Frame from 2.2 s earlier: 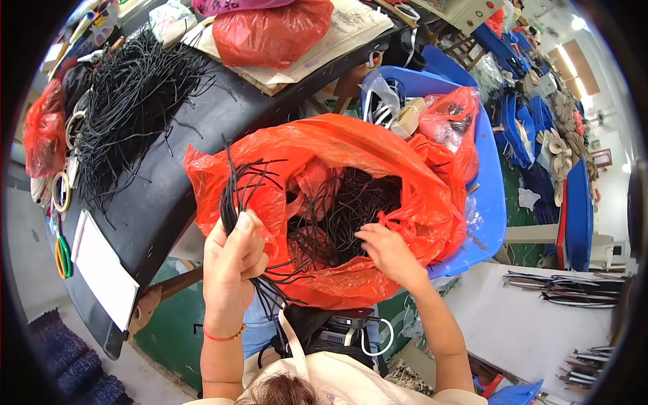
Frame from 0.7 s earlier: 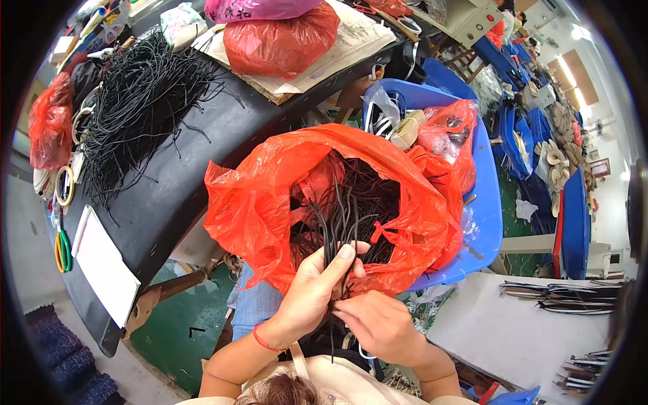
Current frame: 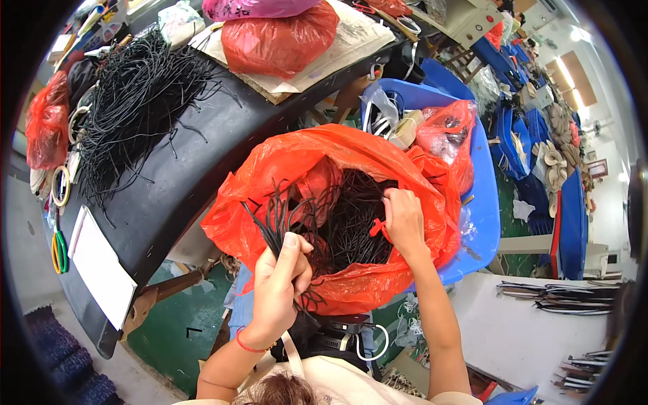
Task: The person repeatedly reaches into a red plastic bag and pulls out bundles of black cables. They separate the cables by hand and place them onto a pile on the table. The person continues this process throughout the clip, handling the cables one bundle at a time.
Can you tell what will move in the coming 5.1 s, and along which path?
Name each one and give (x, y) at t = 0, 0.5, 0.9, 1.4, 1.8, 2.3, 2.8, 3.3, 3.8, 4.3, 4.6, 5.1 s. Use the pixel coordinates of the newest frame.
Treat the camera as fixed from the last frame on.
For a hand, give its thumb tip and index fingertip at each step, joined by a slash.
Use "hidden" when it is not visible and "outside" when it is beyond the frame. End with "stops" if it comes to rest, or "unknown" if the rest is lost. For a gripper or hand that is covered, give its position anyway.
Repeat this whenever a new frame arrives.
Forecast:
bundle of black cables: (283, 248) (309, 252) (316, 248) (277, 249) (315, 249) (239, 237) (285, 247) (267, 240) (265, 229) (320, 248) (325, 253) (48, 192)
left hand: (288, 234)/(306, 253) (314, 246)/(336, 256) (314, 242)/(334, 255) (279, 242)/(299, 259) (337, 253)/(337, 260) (241, 235)/(267, 256) (302, 239)/(311, 257) (269, 233)/(290, 251) (271, 231)/(290, 251) (336, 248)/(349, 263) (342, 253)/(355, 257) (69, 145)/(95, 143)
right hand: (385, 199)/(387, 198) (392, 223)/(394, 221) (337, 299)/(343, 294) (371, 203)/(375, 199) (366, 240)/(370, 237) (365, 223)/(371, 211) (378, 217)/(381, 214) (340, 271)/(341, 260) (370, 210)/(375, 205) (386, 237)/(392, 236) (340, 293)/(347, 291) (379, 206)/(376, 196)

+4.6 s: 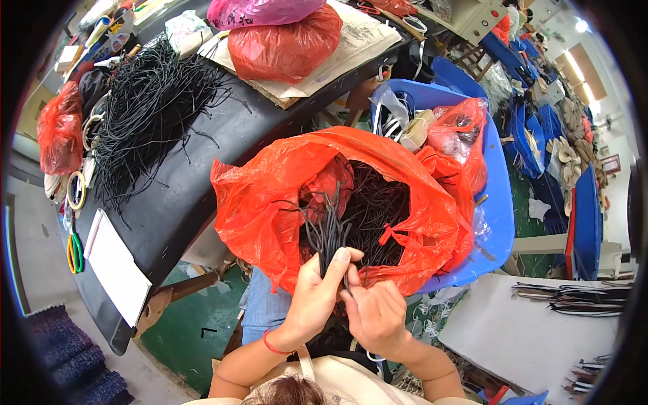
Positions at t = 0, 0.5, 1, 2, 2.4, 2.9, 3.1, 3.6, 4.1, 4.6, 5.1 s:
bundle of black cables: (331, 253) (65, 200) (128, 127) hidden hidden hidden hidden hidden hidden hidden hidden
bundle of black cables: hidden hidden hidden (350, 259) (362, 248) (367, 237) (375, 229) (276, 227) (385, 230) (298, 226) (336, 246)
left hand: (346, 253)/(361, 257) (83, 159)/(108, 156) (144, 119)/(131, 106) (340, 215)/(355, 222) (356, 250)/(366, 255) (367, 249)/(373, 251) (373, 247)/(374, 252) (278, 232)/(304, 249) (387, 243)/(396, 234) (303, 231)/(323, 241) (351, 244)/(360, 250)
right hand: (346, 293)/(353, 290) (388, 207)/(385, 196) (396, 215)/(395, 208) (409, 261)/(398, 264) (385, 247)/(372, 245) (370, 231)/(367, 215) (367, 232)/(366, 213) (399, 198)/(400, 195) (407, 222)/(404, 213) (397, 188)/(399, 188) (395, 236)/(399, 230)

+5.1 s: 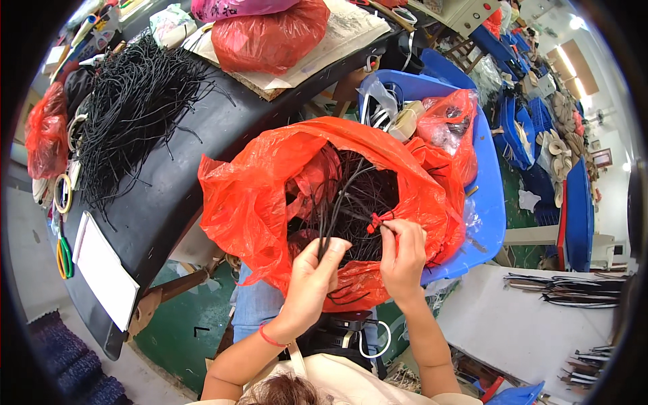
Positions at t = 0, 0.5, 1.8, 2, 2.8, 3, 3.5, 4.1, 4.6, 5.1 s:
bundle of black cables: (324, 243) (247, 248) (210, 224) (250, 218) (336, 241) (332, 240) (278, 233) (327, 246) (286, 237) (331, 239)
left hand: (339, 241)/(349, 246) (219, 223)/(246, 237) (212, 217)/(235, 224) (245, 218)/(268, 226) (340, 238)/(358, 231) (337, 238)/(356, 244) (288, 231)/(311, 235) (329, 231)/(348, 228) (290, 233)/(310, 247) (339, 236)/(358, 238)
right hand: (384, 231)/(389, 225) (362, 267)/(355, 254) (364, 240)/(363, 232) (389, 184)/(392, 184) (364, 250)/(369, 247) (349, 268)/(351, 264) (384, 207)/(387, 204) (346, 296)/(350, 295) (388, 202)/(392, 200) (390, 233)/(392, 233)

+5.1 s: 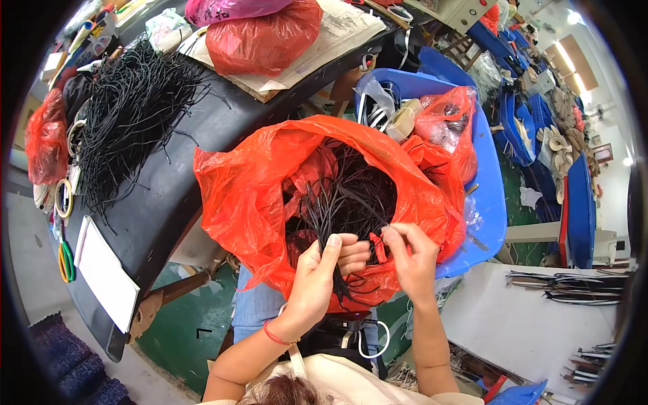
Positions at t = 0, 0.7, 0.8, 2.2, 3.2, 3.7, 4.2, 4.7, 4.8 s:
bundle of black cables: (327, 239) (321, 241) (318, 243) (180, 223) (339, 205) (316, 227) (274, 231) (290, 237) (302, 241)
left hand: (335, 236)/(354, 238) (316, 233)/(337, 236) (314, 240)/(338, 248) (170, 217)/(203, 226) (352, 214)/(364, 220) (316, 220)/(330, 238) (275, 231)/(295, 247) (302, 236)/(315, 249) (317, 237)/(329, 246)
right hand: (387, 232)/(389, 232) (388, 275)/(386, 269) (394, 251)/(392, 246) (363, 209)/(369, 204) (421, 214)/(411, 200) (355, 257)/(354, 253) (382, 194)/(385, 192) (389, 188)/(391, 191) (399, 195)/(401, 198)

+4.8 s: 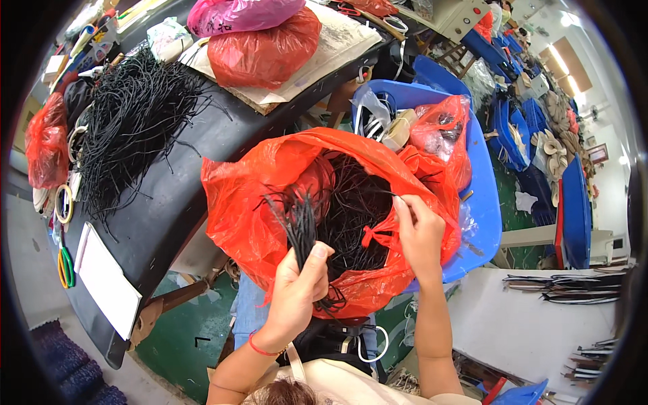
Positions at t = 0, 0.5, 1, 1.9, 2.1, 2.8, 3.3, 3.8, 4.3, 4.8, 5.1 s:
bundle of black cables: (305, 248) (314, 241) (294, 245) (327, 247) (311, 244) (311, 243) (330, 248) (293, 240) (294, 240) (329, 249) (346, 258)
left hand: (320, 245)/(331, 253) (319, 234)/(337, 238) (299, 239)/(317, 248) (335, 243)/(343, 233) (314, 228)/(329, 222) (317, 242)/(332, 249) (336, 241)/(349, 246) (306, 239)/(313, 223) (305, 236)/(320, 256) (337, 242)/(358, 249) (347, 235)/(368, 234)
right hand: (397, 204)/(399, 207) (338, 319)/(347, 315) (373, 205)/(376, 202) (351, 273)/(354, 262) (358, 305)/(359, 293) (386, 199)/(391, 196) (370, 262)/(377, 262) (365, 263)/(364, 256) (372, 207)/(375, 206) (413, 223)/(418, 208) (383, 286)/(384, 273)

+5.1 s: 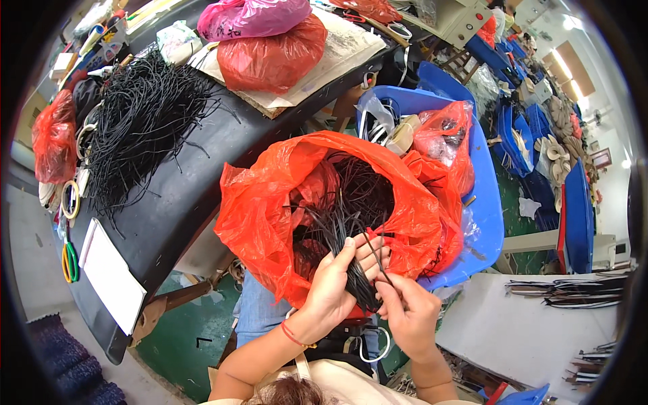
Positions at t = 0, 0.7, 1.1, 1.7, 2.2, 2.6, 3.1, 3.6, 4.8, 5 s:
bundle of black cables: (346, 258) (293, 237) (302, 235) (342, 257) (310, 242) (309, 242) (347, 251) (89, 77) hidden hidden
single black cable: hidden hidden hidden hidden hidden hidden hidden hidden (394, 198) (368, 247)
left hand: (347, 236)/(369, 235) (300, 228)/(314, 245) (310, 226)/(324, 240) (345, 241)/(361, 242) (319, 239)/(338, 250) (319, 238)/(335, 247) (352, 235)/(367, 238) (113, 59)/(132, 71) (362, 261)/(366, 251) (351, 228)/(384, 245)
right hand: (382, 285)/(384, 273) (380, 201)/(383, 200) (395, 199)/(398, 198) (374, 288)/(377, 278) (377, 211)/(380, 205) (376, 207)/(380, 207) (381, 294)/(387, 289) (376, 300)/(381, 287) (403, 215)/(405, 209) (379, 268)/(381, 259)

